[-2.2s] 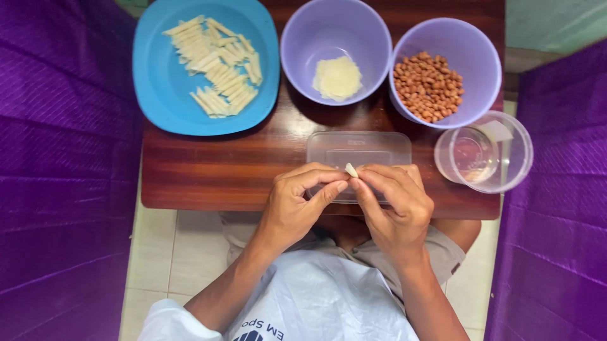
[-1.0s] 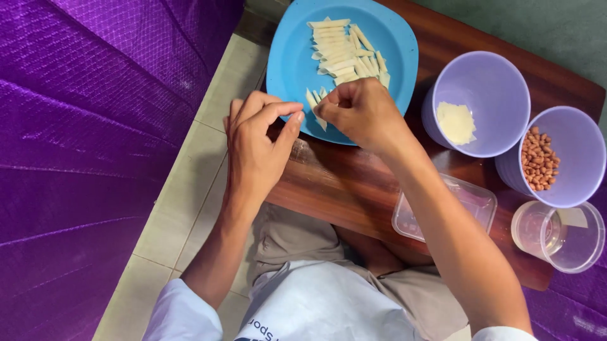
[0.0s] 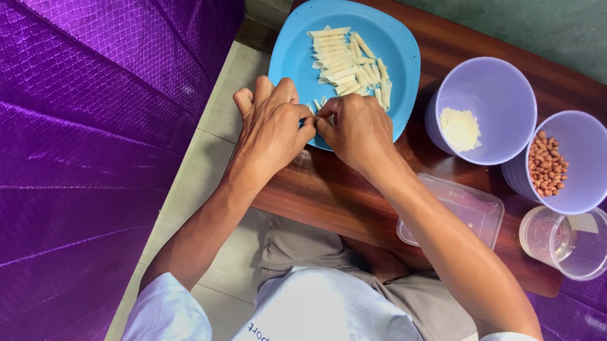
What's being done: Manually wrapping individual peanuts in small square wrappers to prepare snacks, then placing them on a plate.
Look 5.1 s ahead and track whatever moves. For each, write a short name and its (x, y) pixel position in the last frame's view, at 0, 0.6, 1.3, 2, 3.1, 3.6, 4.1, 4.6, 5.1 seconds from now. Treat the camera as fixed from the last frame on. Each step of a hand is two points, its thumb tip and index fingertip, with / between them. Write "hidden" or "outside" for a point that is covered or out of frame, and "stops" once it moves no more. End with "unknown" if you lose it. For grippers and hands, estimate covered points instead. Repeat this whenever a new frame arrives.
small rolled cream wrapper: (311, 109) (316, 110) (323, 119) (350, 141) (483, 238) (487, 218) (477, 233) (467, 229) (467, 226)
left hand: (307, 117)/(300, 126) (303, 120)/(299, 126) (311, 120)/(312, 116) (336, 141)/(338, 130) (480, 246)/(467, 245) (481, 220)/(469, 221) (472, 242)/(459, 242) (463, 240)/(456, 237) (463, 239)/(456, 237)
right hand: (324, 121)/(325, 119) (330, 121)/(331, 120) (345, 123)/(346, 120) (397, 164)/(395, 149) (483, 256)/(491, 249) (494, 256)/(506, 247) (475, 248)/(479, 244) (470, 243)/(469, 242) (471, 238)/(470, 239)

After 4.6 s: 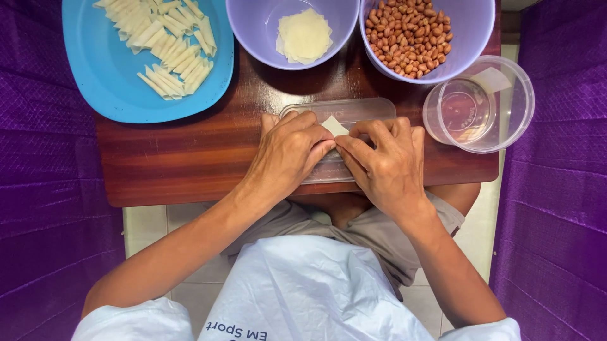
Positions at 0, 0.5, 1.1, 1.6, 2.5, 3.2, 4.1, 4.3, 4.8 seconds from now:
small rolled cream wrapper: (334, 129) (333, 125) (335, 124) (338, 124) (332, 119) (381, 149) (428, 137) (428, 140) (418, 143)
left hand: (334, 143)/(330, 143) (333, 142)/(330, 142) (333, 140)/(330, 139) (336, 138)/(333, 136) (328, 138)/(328, 126) (387, 162)/(390, 154) (434, 143)/(431, 145) (434, 147)/(432, 145) (425, 154)/(418, 146)
right hand: (341, 142)/(341, 142) (341, 137)/(340, 138) (344, 136)/(344, 136) (344, 136)/(344, 136) (346, 120)/(345, 122) (393, 153)/(396, 151) (484, 154)/(498, 123) (470, 148)/(462, 128) (437, 158)/(428, 146)

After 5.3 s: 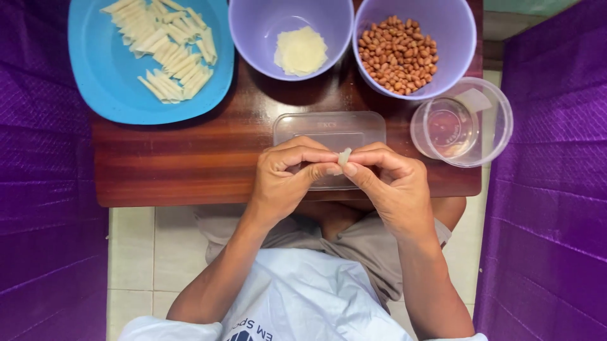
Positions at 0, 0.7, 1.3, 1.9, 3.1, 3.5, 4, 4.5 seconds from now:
small rolled cream wrapper: (343, 158) (97, 72) (93, 77) (89, 81) (109, 83) (108, 83) (100, 78) (104, 79)
left hand: (340, 170)/(337, 161) (68, 121)/(60, 110) (77, 79)/(71, 76) (87, 79)/(83, 78) (98, 77)/(89, 77) (97, 78)/(87, 76) (93, 81)/(83, 77) (96, 72)/(89, 68)
right hand: (344, 168)/(343, 161) (111, 84)/(119, 90) (98, 69)/(103, 70) (89, 63)/(102, 64) (113, 76)/(124, 77) (114, 77)/(124, 80) (110, 83)/(122, 83) (168, 127)/(169, 122)

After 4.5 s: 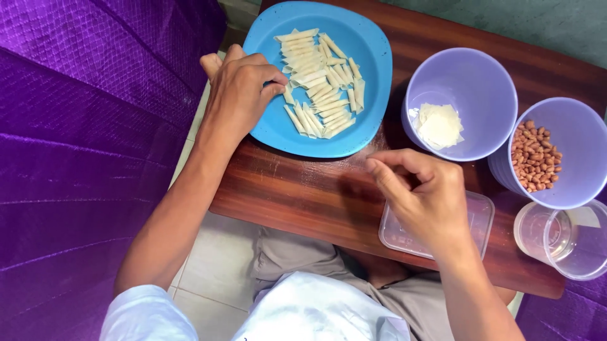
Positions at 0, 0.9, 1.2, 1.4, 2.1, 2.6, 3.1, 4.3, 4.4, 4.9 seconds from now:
small rolled cream wrapper: (287, 93) (292, 95) (293, 94) (295, 94) (301, 95) (298, 82) stops
flat square cream wrapper: hidden hidden hidden hidden hidden hidden (446, 128) (467, 230) (461, 231) (472, 241)
left hand: (285, 85)/(284, 81) (288, 85)/(294, 83) (288, 83)/(291, 80) (289, 83)/(292, 83) (295, 88)/(297, 78) (464, 104)/(469, 95) (478, 110)/(484, 102) (461, 243)/(469, 227) (456, 239)/(456, 223) (461, 239)/(459, 231)
right hand: (373, 168)/(370, 163) (350, 164)/(347, 161) (345, 159)/(341, 157) (335, 142)/(334, 137) (350, 149)/(347, 141) (482, 145)/(469, 124) (462, 138)/(464, 130) (488, 248)/(489, 239) (485, 245)/(486, 238) (493, 246)/(492, 241)

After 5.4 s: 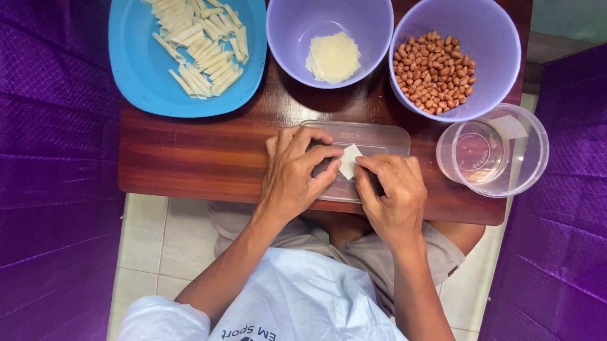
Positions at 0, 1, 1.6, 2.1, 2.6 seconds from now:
left hand: (341, 163)/(340, 155) (394, 99)/(407, 49) (389, 105)/(415, 56) (422, 72)/(446, 50) (431, 62)/(451, 57)
right hand: (359, 165)/(357, 160) (407, 88)/(409, 37) (421, 102)/(420, 51) (491, 52)/(477, 28) (497, 59)/(481, 46)

